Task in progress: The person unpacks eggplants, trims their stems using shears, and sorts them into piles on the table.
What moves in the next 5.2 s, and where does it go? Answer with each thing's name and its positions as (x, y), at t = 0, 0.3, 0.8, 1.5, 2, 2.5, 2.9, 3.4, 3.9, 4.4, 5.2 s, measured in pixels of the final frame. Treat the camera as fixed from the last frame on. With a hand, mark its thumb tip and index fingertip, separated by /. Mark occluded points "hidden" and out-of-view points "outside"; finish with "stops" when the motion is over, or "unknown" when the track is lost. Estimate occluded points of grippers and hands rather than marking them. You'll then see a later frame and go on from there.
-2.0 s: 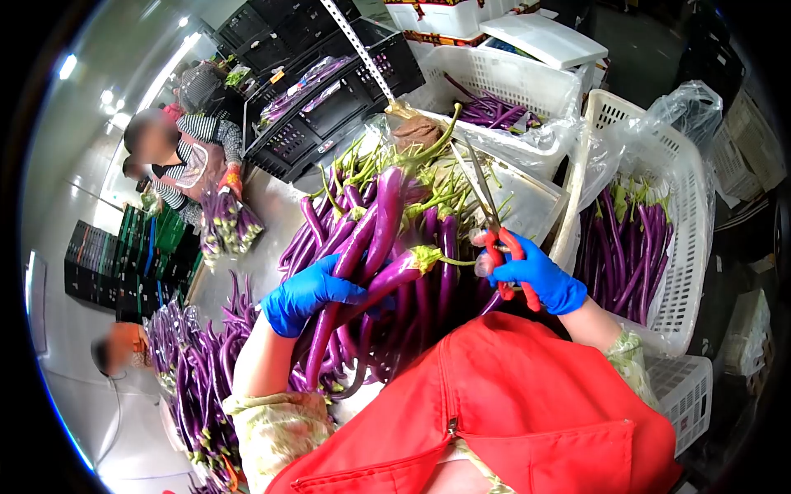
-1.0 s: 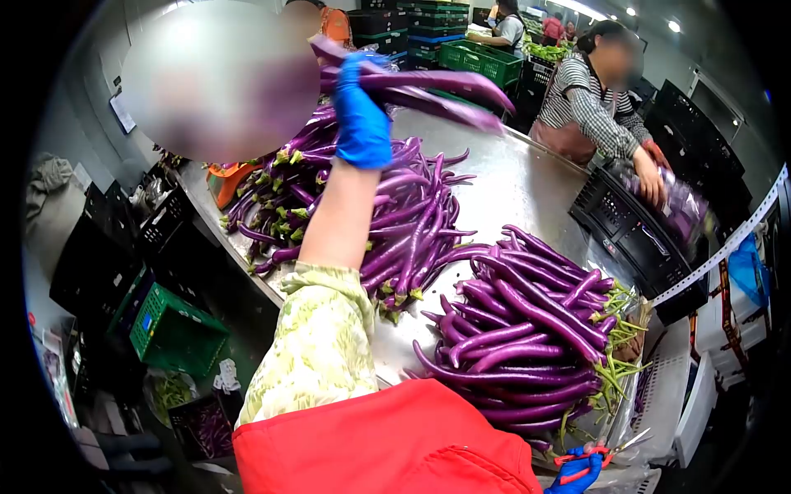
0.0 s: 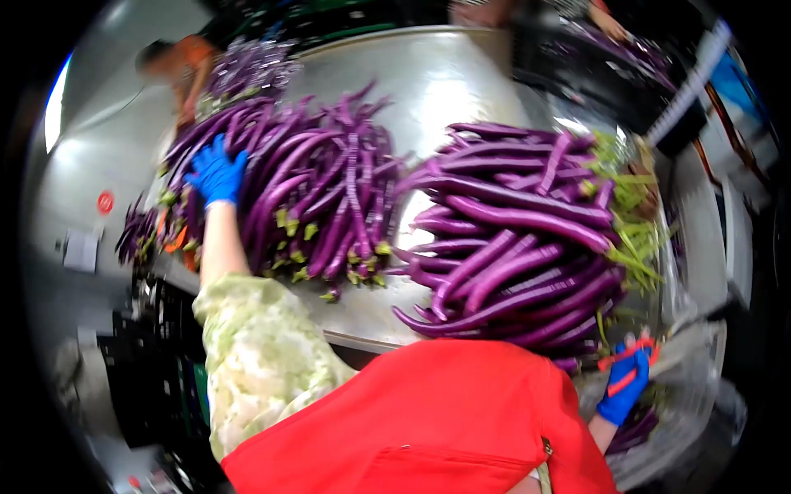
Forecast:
red-handled shears: (640, 352) (656, 351) (650, 366) (648, 365) (658, 359) (662, 329) (655, 337) (641, 344) (631, 347) (638, 357) (650, 341)
bunch of purple eggplants: (519, 207) (519, 207) (542, 214) (531, 195) (513, 152) (553, 250) (561, 244) (563, 263) (559, 269) (538, 171) (252, 153)
left hand: (243, 156)/(216, 136) (245, 143)/(211, 127) (545, 263)/(564, 179) (551, 244)/(566, 217) (569, 228)/(588, 161) (569, 317)/(603, 281) (580, 311)/(605, 277) (584, 320)/(606, 295) (576, 321)/(597, 300) (550, 245)/(575, 178) (236, 156)/(259, 146)
right hand: (641, 352)/(642, 329) (644, 356)/(647, 333) (640, 368)/(645, 348) (635, 365)/(640, 349) (632, 384)/(647, 350) (638, 366)/(647, 315) (629, 359)/(642, 325) (620, 382)/(639, 341) (615, 371)/(623, 351) (623, 360)/(639, 335) (634, 348)/(645, 321)

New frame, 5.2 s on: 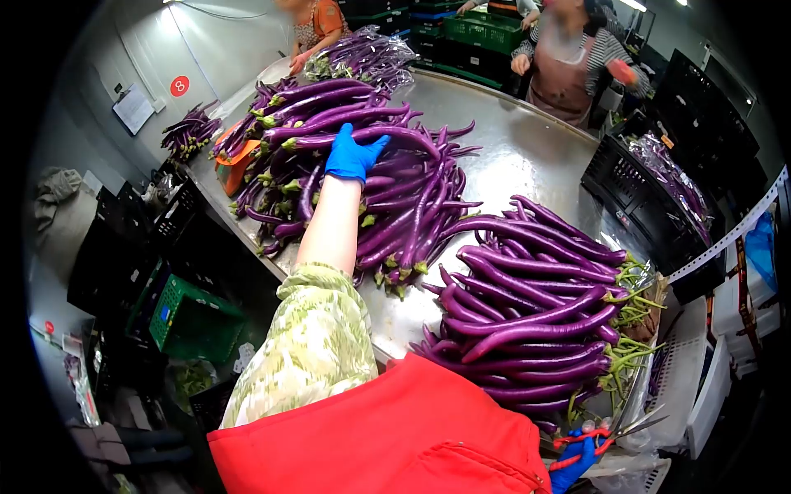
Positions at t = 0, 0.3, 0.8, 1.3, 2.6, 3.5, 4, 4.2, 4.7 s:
red-handled shears: (606, 437) (611, 436) (601, 279) (402, 165) (590, 191) (635, 407) (629, 402) (632, 412) (631, 429)
bunch of purple eggplants: (352, 128) (370, 139) hidden hidden hidden hidden hidden hidden hidden
long purple eggplant: hidden hidden hidden hidden (364, 216) (342, 209) (328, 140) (352, 140) hidden
left hand: (346, 123)/(365, 127) (384, 127)/(409, 152) (385, 142)/(394, 110) (340, 113)/(324, 96) (338, 110)/(320, 82) (346, 263)/(339, 236) (327, 190)/(315, 156) (349, 153)/(346, 139) (374, 174)/(365, 158)
right hand: (590, 437)/(607, 420) (594, 439)/(613, 426) (594, 300)/(598, 264) (386, 173)/(393, 173) (585, 196)/(575, 191) (639, 413)/(638, 392) (632, 409)/(631, 390) (619, 412)/(633, 402) (636, 435)/(638, 417)

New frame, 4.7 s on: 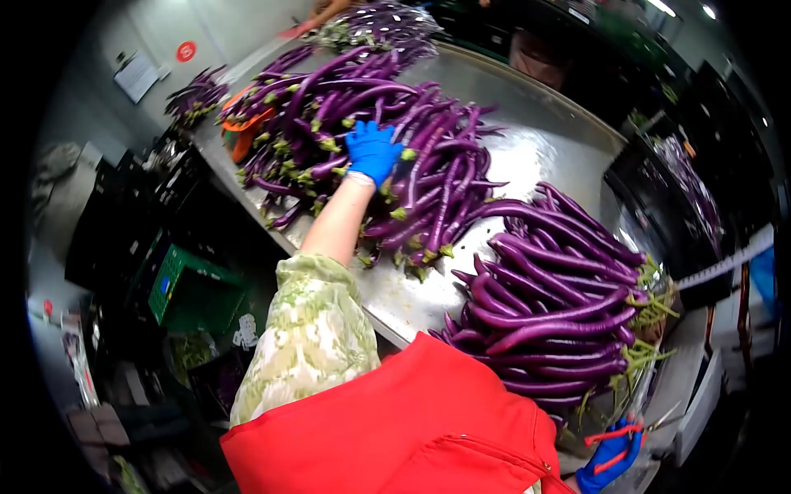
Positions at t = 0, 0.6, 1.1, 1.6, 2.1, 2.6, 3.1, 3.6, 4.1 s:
red-handled shears: (635, 430) (627, 436) (626, 440) (659, 369) (634, 322) (628, 352) (628, 372) (596, 390) (677, 428)
long purple eggplant: hidden (419, 76) (416, 111) (452, 96) (226, 321) hidden hidden hidden hidden
left hand: (402, 148)/(392, 130) (415, 94)/(403, 83) (437, 144)/(430, 134) (427, 129)/(421, 105) (207, 313)/(206, 299) (222, 265)/(206, 246) (541, 290)/(569, 273) (595, 310)/(624, 309) (606, 315)/(623, 286)
right hand: (640, 436)/(642, 419) (628, 442)/(632, 425) (630, 444)/(632, 430) (648, 358)/(645, 341) (614, 312)/(609, 296) (635, 339)/(630, 319) (608, 386)/(610, 373) (576, 420)/(576, 387) (662, 432)/(670, 408)

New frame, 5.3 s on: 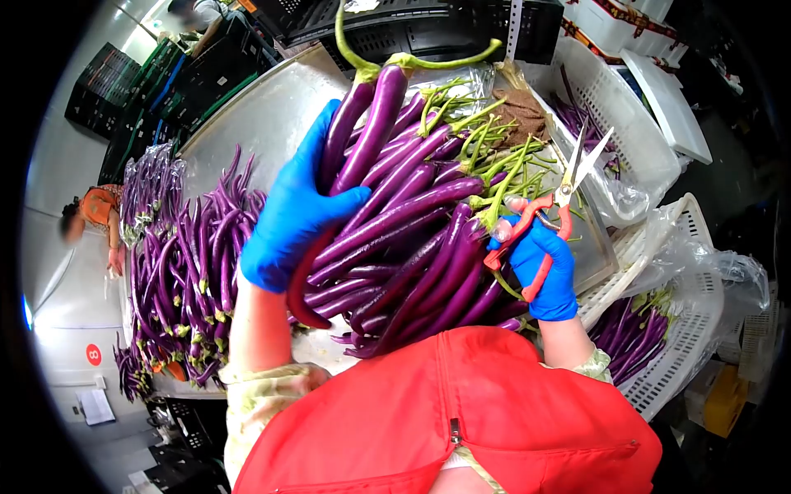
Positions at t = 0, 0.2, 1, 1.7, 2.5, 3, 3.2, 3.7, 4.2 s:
red-handled shears: (559, 200) (559, 199) (529, 203) (506, 210) (475, 232) (498, 230) (497, 232) (509, 257) (460, 250)
bunch of purple eggplants: (346, 173) (364, 192) (311, 167) (317, 188) (283, 202) (297, 224) (303, 227) (312, 222) (310, 221)
left hand: (373, 187)/(336, 108) (381, 206)/(365, 145) (311, 193)/(289, 124) (320, 208)/(317, 153) (299, 229)/(283, 170) (309, 267)/(298, 184) (318, 274)/(310, 187) (328, 264)/(314, 183) (330, 255)/(298, 180)
right hand: (538, 228)/(516, 203) (537, 226)/(518, 204) (523, 271)/(500, 232) (505, 267)/(481, 237) (476, 288)/(462, 253) (500, 283)/(488, 245) (501, 286)/(488, 249) (512, 318)/(490, 283) (460, 315)/(437, 280)

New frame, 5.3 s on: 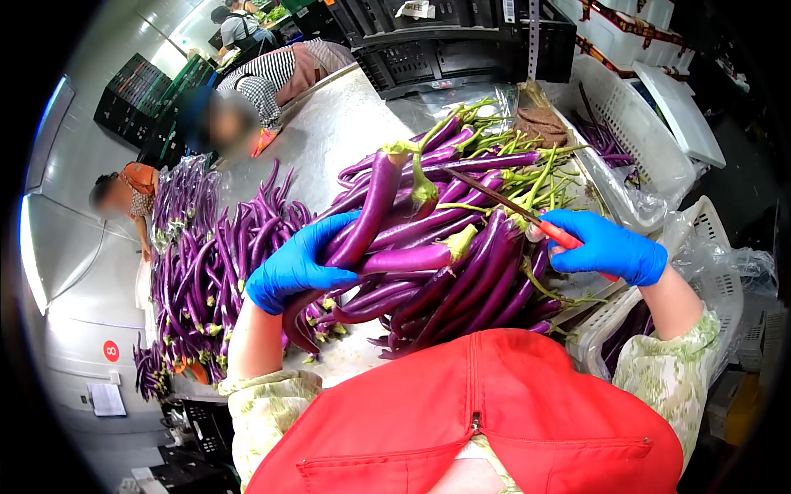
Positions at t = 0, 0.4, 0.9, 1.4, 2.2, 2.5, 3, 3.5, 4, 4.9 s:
red-handled shears: (539, 225) (521, 214) (527, 198) (530, 186) (603, 199) (614, 209) (606, 210) (596, 213) (583, 218) (567, 238)
bunch of purple eggplants: (361, 241) (368, 256) (284, 246) (201, 273) hidden hidden hidden hidden hidden hidden
bunch of purple eggplants: hidden hidden hidden hidden (415, 166) (452, 156) (387, 170) (414, 151) (391, 136) (417, 191)
left hand: (361, 283)/(368, 216) (377, 292)/(388, 220) (292, 281)/(294, 216) (187, 276)/(190, 279) (341, 171)/(340, 151) (475, 170)/(484, 143) (383, 196)/(386, 178) (406, 167)/(409, 145) (376, 160)/(387, 127) (408, 205)/(424, 170)
right hand: (555, 264)/(540, 244) (557, 246)/(539, 219) (534, 226)/(522, 214) (528, 224)/(516, 196) (587, 229)/(582, 205) (594, 238)/(589, 213) (590, 240)/(584, 214) (580, 242)/(577, 217) (574, 250)/(577, 215) (562, 266)/(564, 240)

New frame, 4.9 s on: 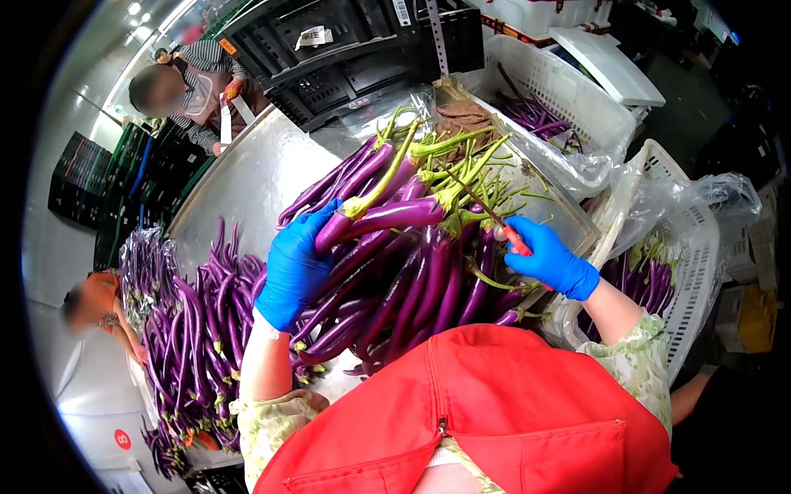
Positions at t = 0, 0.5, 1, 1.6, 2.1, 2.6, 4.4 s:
red-handled shears: (504, 227) (502, 230) (489, 244) (473, 234) (473, 231) (417, 250) (550, 176)
bunch of purple eggplants: (340, 225) (340, 267) (324, 264) (337, 276) (328, 270) (302, 276) hidden
left hand: (334, 241)/(339, 204) (343, 277)/(351, 241) (308, 283)/(321, 240) (333, 290)/(335, 250) (319, 287)/(327, 250) (311, 284)/(315, 247) (203, 246)/(208, 232)
right hand: (506, 257)/(502, 230) (508, 266)/(497, 234) (502, 275)/(495, 257) (483, 279)/(460, 253) (484, 273)/(473, 256) (441, 298)/(413, 263) (534, 213)/(524, 185)

